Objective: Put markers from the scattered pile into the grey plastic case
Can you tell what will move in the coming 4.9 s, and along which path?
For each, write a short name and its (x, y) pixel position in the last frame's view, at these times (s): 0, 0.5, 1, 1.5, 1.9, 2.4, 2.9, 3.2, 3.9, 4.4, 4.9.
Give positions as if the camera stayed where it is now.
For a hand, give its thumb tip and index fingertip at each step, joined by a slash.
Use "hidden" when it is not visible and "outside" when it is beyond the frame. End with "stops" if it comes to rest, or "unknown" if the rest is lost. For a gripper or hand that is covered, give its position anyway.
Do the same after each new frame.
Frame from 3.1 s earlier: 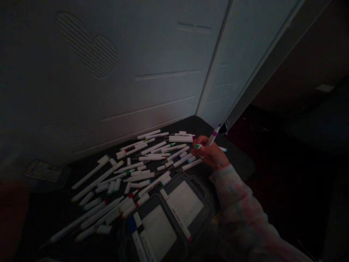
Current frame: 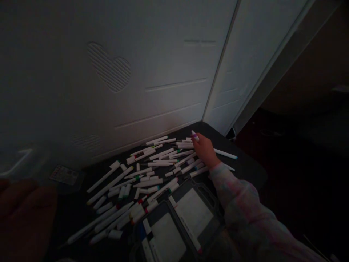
white marker with purple band: (195, 137) (234, 175) (227, 177) (223, 179) (222, 180) (223, 179) stops
right hand: (195, 139)/(190, 139) (219, 169)/(217, 177) (215, 175)/(212, 180) (212, 177)/(209, 180) (209, 179)/(208, 180) (210, 179)/(210, 181) stops

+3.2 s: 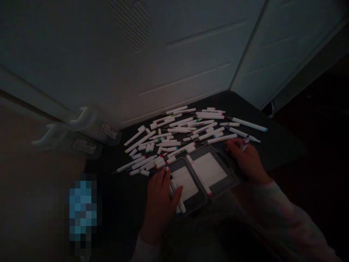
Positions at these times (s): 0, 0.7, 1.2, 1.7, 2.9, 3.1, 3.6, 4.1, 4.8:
left hand: (179, 187)/(171, 171) (179, 187)/(175, 173) (164, 176)/(162, 165) (165, 145)/(168, 146) (160, 140)/(164, 143) (156, 139)/(159, 142) (155, 151)/(155, 151) (156, 152)/(158, 152) (123, 132)/(128, 141)

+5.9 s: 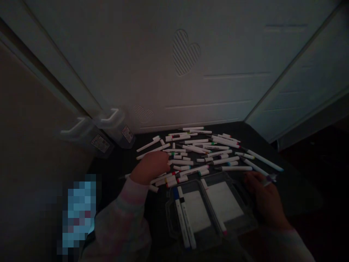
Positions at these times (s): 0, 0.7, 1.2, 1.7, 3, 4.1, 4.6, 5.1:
left hand: (167, 165)/(166, 166) (174, 165)/(174, 168) (175, 165)/(173, 168) (174, 164)/(172, 168) (182, 148)/(184, 153) (171, 159)/(172, 158) (159, 136)/(161, 137) (161, 144)/(163, 146)

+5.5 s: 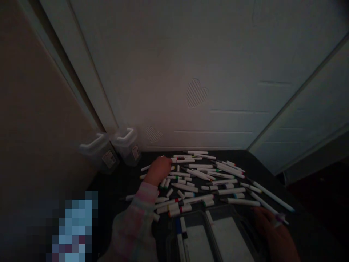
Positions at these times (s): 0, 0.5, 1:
left hand: (170, 165)/(172, 167) (146, 150)/(151, 145) (151, 208)/(157, 201)

